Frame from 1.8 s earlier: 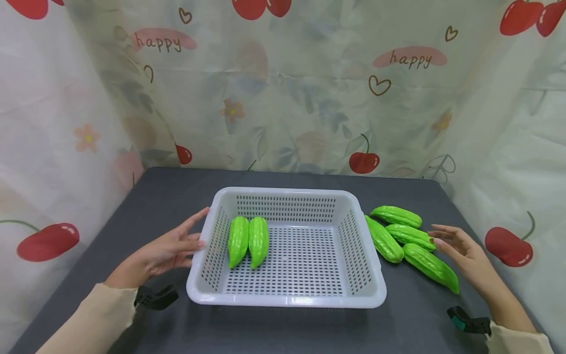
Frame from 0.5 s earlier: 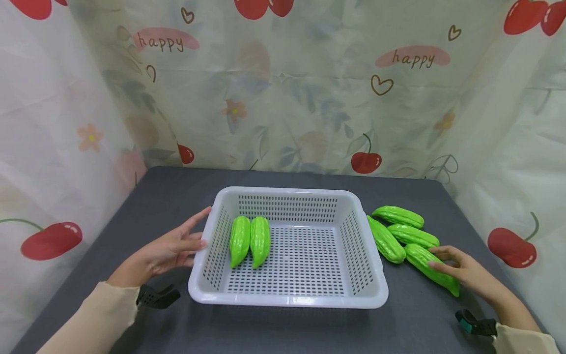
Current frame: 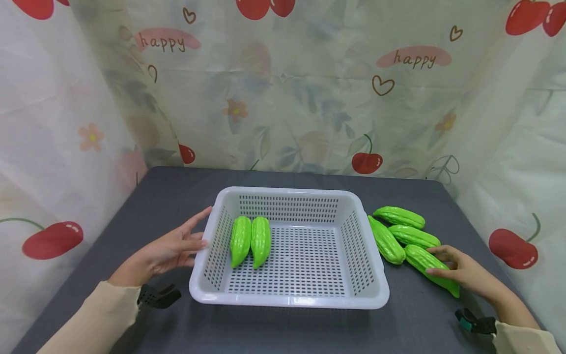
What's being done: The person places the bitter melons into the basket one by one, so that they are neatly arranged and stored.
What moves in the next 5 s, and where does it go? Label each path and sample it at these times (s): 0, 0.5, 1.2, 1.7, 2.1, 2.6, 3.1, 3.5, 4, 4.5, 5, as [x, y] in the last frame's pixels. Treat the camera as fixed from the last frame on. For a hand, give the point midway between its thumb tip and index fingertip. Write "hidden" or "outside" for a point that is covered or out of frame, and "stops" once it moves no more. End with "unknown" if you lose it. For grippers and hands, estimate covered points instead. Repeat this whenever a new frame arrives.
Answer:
green bitter melon: [432, 268] [435, 266] [433, 239] [410, 219] [387, 205] [349, 196] [314, 199] [297, 206] [288, 215] [285, 224] [283, 234]
right hand: [421, 257] [426, 253] [427, 227] [409, 210] [385, 195] [350, 178] [316, 182] [299, 189] [290, 198] [286, 207] [282, 217]

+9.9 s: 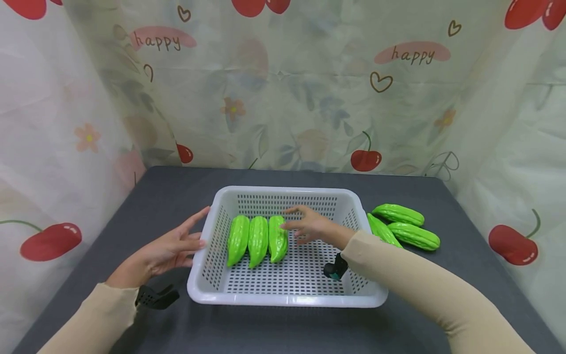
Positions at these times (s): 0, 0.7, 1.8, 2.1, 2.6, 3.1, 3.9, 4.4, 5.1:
right hand: [284, 217] [310, 190] [377, 188] [382, 201] [394, 219] [395, 234] [388, 240] stops

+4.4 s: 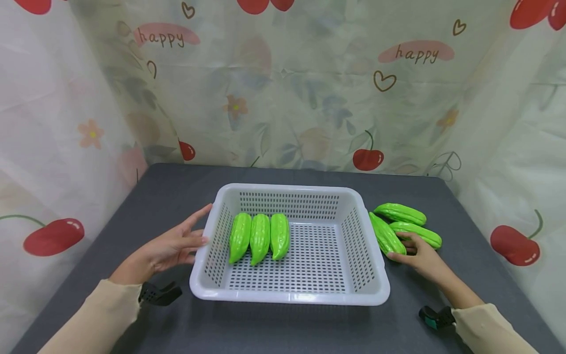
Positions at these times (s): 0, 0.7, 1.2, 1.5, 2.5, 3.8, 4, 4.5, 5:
green bitter melon: [386, 236] [388, 238] [394, 234] [399, 232] [413, 189] [324, 200] [316, 208] [307, 227] [301, 235]
right hand: [388, 240] [390, 240] [400, 231] [406, 220] [426, 171] [327, 175] [317, 184] [305, 202] [298, 210]

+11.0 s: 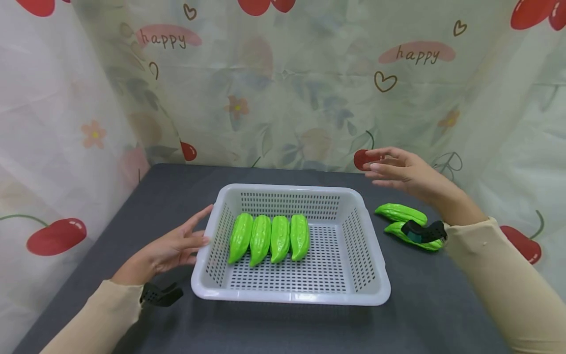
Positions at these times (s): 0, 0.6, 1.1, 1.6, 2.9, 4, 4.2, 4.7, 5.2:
green bitter melon: [413, 237] [413, 237] [413, 237] [413, 237] [414, 234] [415, 233] [415, 233] [417, 229] [418, 224]
right hand: [366, 163] [420, 170] [434, 202] [432, 219] [419, 232] [417, 234] [418, 234] [422, 226] [421, 216]

